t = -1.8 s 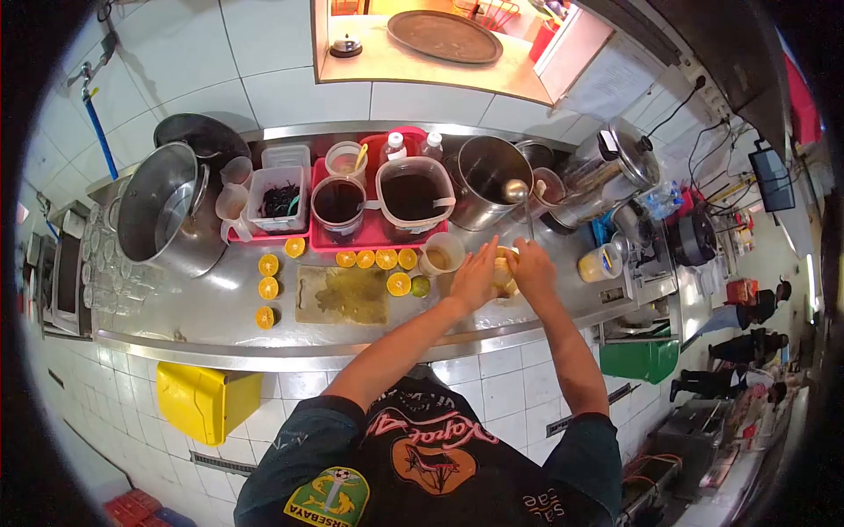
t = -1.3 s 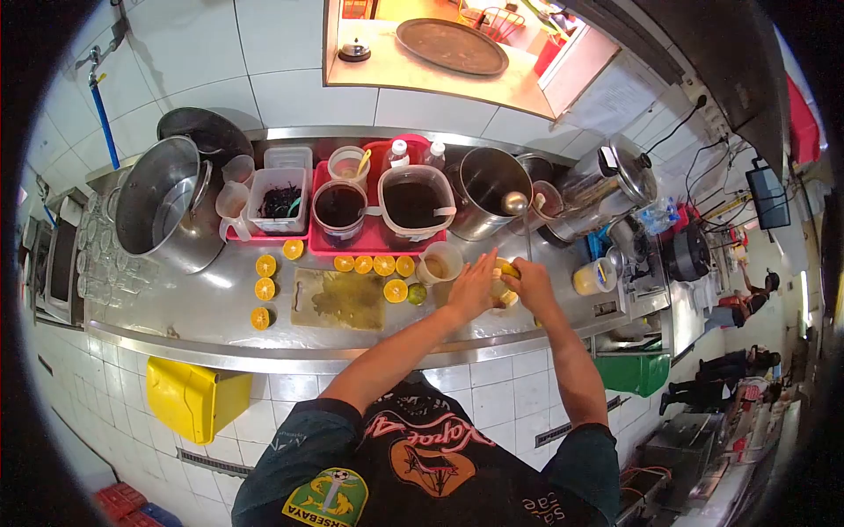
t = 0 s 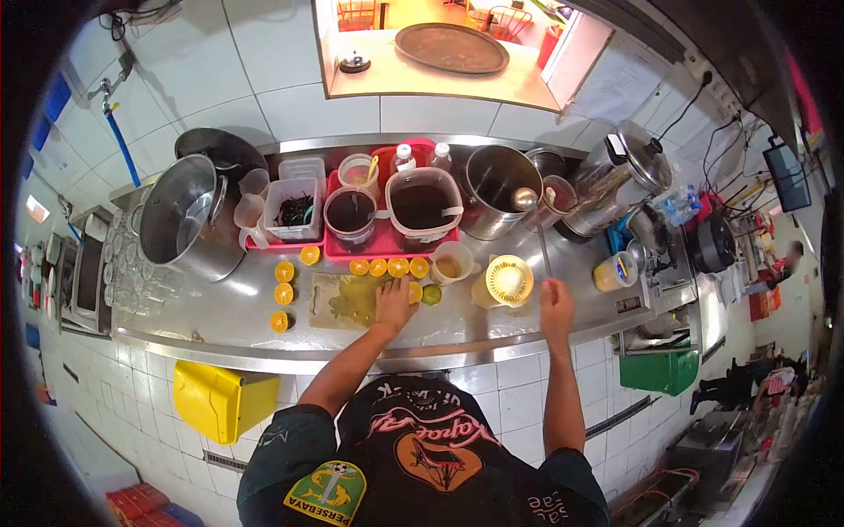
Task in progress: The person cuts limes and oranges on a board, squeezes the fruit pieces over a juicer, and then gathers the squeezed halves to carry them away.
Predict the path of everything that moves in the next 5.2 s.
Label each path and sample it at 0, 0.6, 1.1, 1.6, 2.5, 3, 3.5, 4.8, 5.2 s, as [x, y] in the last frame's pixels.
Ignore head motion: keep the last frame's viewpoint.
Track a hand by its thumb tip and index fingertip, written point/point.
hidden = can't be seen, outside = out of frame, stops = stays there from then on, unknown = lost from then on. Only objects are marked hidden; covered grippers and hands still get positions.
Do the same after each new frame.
green-skinned orange half: [411, 292] [510, 283] [510, 268] [512, 258] [518, 274] [524, 274] [559, 308] hidden hidden
green citrus half: [431, 294] [431, 294] [431, 294] [431, 294] [431, 294] [431, 294] [431, 294] [520, 273] [517, 272]
left hand: [417, 307]/[408, 278] [500, 317]/[496, 262] [511, 303]/[501, 244] [505, 298]/[498, 243] [505, 297]/[498, 249] [508, 299]/[498, 249] [439, 313]/[425, 294] [514, 293]/[511, 254] [512, 302]/[495, 245]
right hand: [546, 285]/[547, 284] [507, 301]/[510, 269] [504, 279]/[518, 267] [505, 259]/[516, 255] [512, 282]/[519, 269] [520, 266]/[534, 282] [563, 310]/[557, 318] [511, 282]/[520, 259] [510, 281]/[517, 266]

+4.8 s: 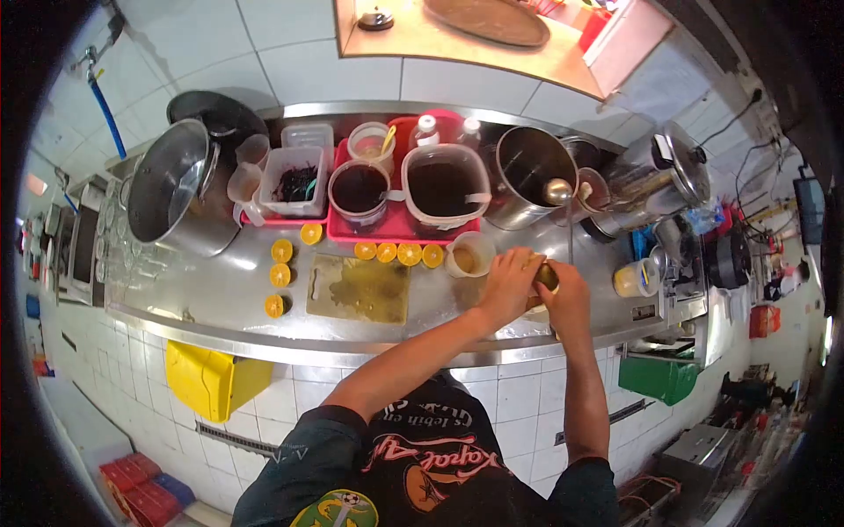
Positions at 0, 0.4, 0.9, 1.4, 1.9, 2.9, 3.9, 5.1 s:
green citrus half: [546, 275] [543, 275] [546, 275] [550, 276] [544, 263] [558, 295] [586, 316] [583, 314]
orange half: [433, 256] [433, 256] [433, 256] [433, 256] [433, 256] [433, 256] [433, 256] [518, 300]
left hand: [539, 298]/[542, 256] [534, 308]/[523, 243] [537, 309]/[523, 246] [533, 309]/[526, 250] [535, 308]/[528, 253] [534, 309]/[528, 254] [431, 288]/[422, 262] [510, 335]/[515, 280]
right hand: [537, 288]/[550, 262] [536, 285]/[546, 270] [546, 269]/[557, 280] [540, 286]/[551, 269] [542, 259]/[553, 266] [555, 294]/[563, 301] [585, 323]/[596, 319] [536, 313]/[525, 286]

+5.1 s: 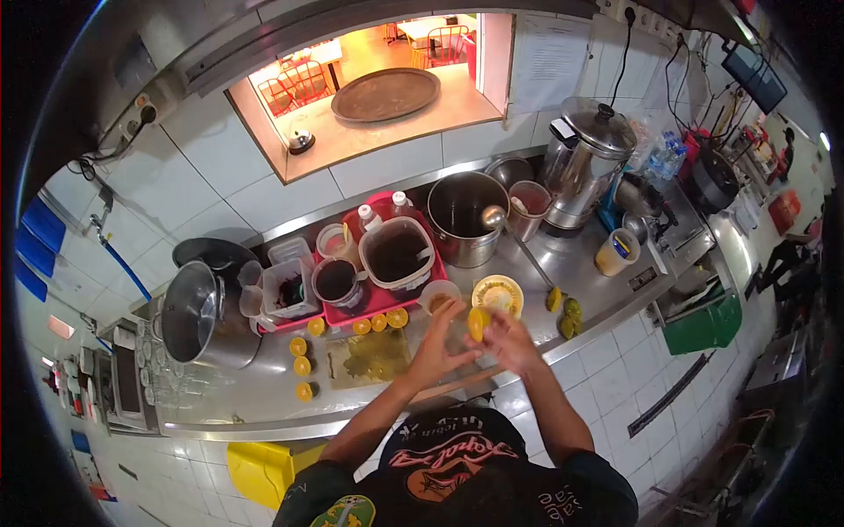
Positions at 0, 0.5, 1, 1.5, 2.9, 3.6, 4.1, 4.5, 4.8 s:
orange half: [479, 321] [497, 291] [491, 282] [500, 289] [557, 314] hidden hidden hidden hidden
orange half: [397, 318] [397, 318] [397, 318] [397, 318] [412, 329] [494, 290] stops
left hand: [478, 352]/[462, 306] [505, 320]/[474, 277] [506, 321]/[476, 277] [509, 325]/[484, 281] [420, 341]/[402, 325] [503, 323]/[480, 273] stops
right hand: [488, 326]/[477, 308] [495, 304]/[502, 288] [486, 280]/[506, 287] [498, 287]/[513, 295] [539, 326]/[535, 323] [488, 305]/[499, 283] [481, 286]/[504, 285] [495, 289]/[502, 279] [491, 294]/[496, 280]

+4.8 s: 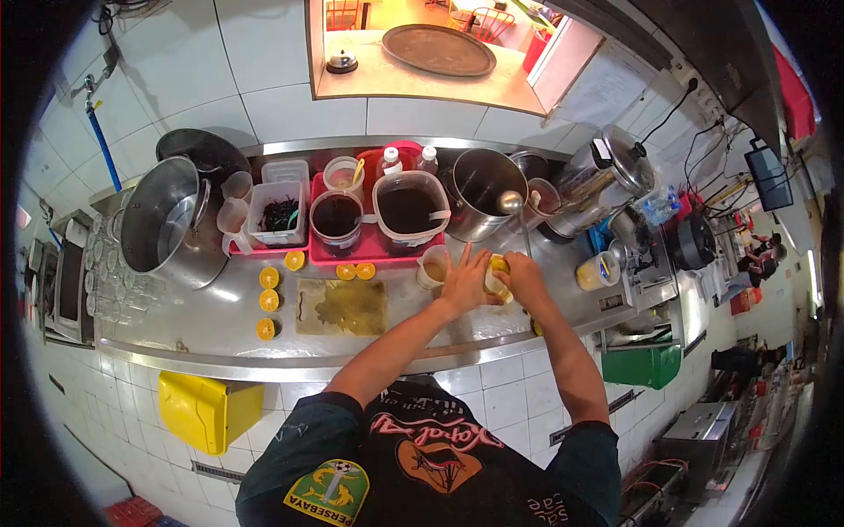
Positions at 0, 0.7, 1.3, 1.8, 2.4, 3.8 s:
orange half: [500, 265] [505, 276] [539, 312] [537, 312] hidden hidden
orange half: [346, 270] [346, 270] [346, 270] [344, 272] [477, 309] [503, 278]
left hand: [499, 305]/[488, 253] [500, 303]/[489, 254] [386, 285]/[367, 272] [353, 282]/[329, 266] [476, 325]/[483, 289] [497, 307]/[483, 252]
right hand: [494, 274]/[503, 261] [501, 269]/[511, 283] [531, 315]/[536, 321] [530, 314]/[536, 313] [496, 307]/[476, 293] [501, 275]/[509, 281]

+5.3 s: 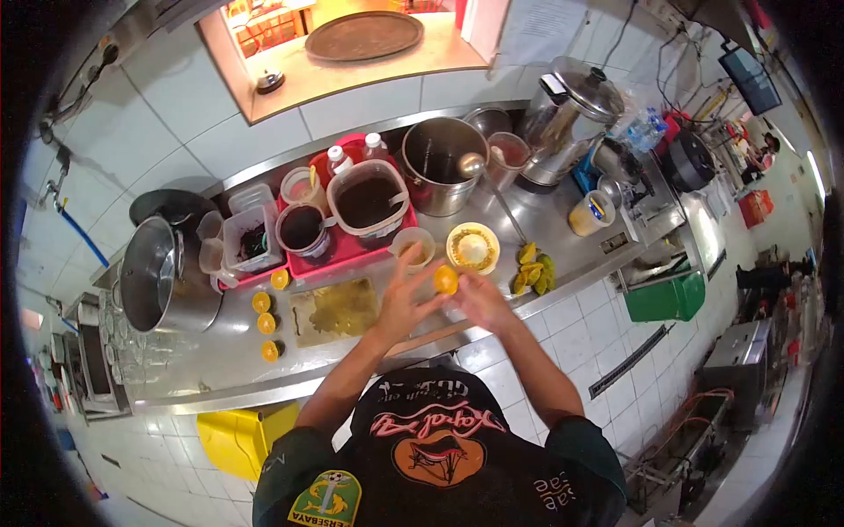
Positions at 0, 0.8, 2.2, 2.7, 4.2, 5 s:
orange half: [446, 279] [472, 237] [517, 261] hidden hidden hidden
orange half: [270, 350] [270, 350] [264, 349] [409, 303] [466, 231] [473, 228]
left hand: [445, 297]/[437, 262] [478, 273]/[451, 227] [280, 354]/[260, 345] [412, 318]/[411, 280] [481, 273]/[453, 225] [481, 274]/[454, 226]
right hand: [461, 276]/[444, 265] [464, 244]/[480, 243] [508, 251]/[517, 253] [428, 302]/[410, 282] [467, 224]/[479, 216] [468, 218]/[487, 226]

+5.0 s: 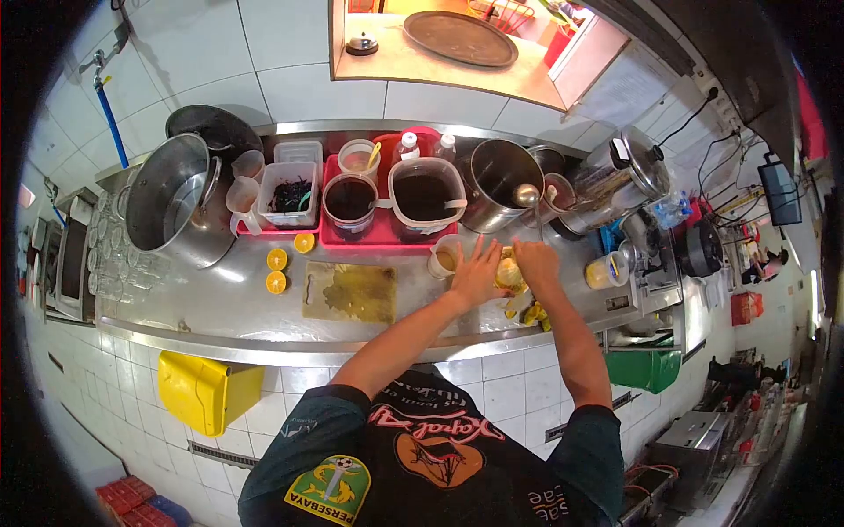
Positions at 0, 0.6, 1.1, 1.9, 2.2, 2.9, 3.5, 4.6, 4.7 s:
orange half: [516, 253] [545, 294] hidden hidden hidden hidden hidden hidden hidden
orange half: [276, 282] [276, 282] [277, 280] [468, 305] [524, 273] [517, 256] [517, 261] [546, 306] [544, 305]
left hand: [510, 297]/[499, 246] [511, 290]/[498, 243] [300, 283]/[275, 273] [461, 325]/[476, 285] [506, 308]/[511, 254] [511, 299]/[505, 239] unknown
right hand: [514, 243]/[526, 256] [546, 291]/[543, 301] [547, 305]/[553, 305] [481, 307]/[462, 288] [514, 287]/[526, 263] [512, 258]/[525, 263] [511, 271]/[519, 254] [538, 307]/[543, 308] [536, 312]/[541, 310]

